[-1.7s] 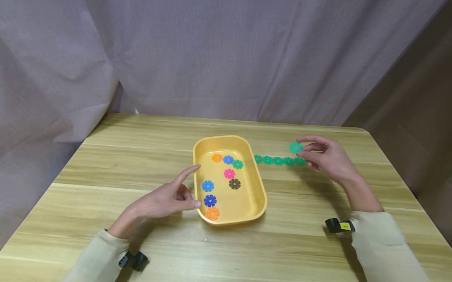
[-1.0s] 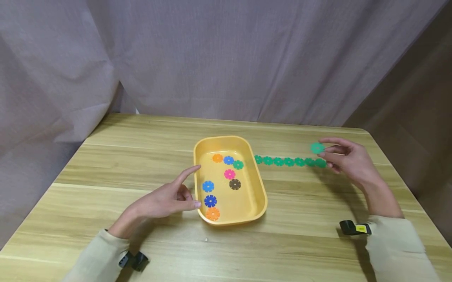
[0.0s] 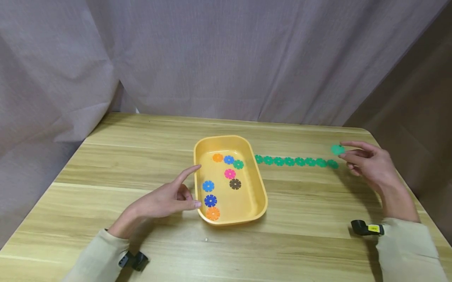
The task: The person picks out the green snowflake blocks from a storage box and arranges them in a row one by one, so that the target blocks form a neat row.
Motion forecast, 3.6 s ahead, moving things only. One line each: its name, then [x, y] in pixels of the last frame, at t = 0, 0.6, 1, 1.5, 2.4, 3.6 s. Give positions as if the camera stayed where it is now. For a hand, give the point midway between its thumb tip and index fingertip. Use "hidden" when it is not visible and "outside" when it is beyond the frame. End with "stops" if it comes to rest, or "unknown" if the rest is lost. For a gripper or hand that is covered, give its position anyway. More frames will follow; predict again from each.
green snowflake block: [338, 150] [345, 153] [348, 158] [346, 164] stops
right hand: [346, 150] [355, 153] [354, 159] [353, 163] [361, 159] [272, 144]

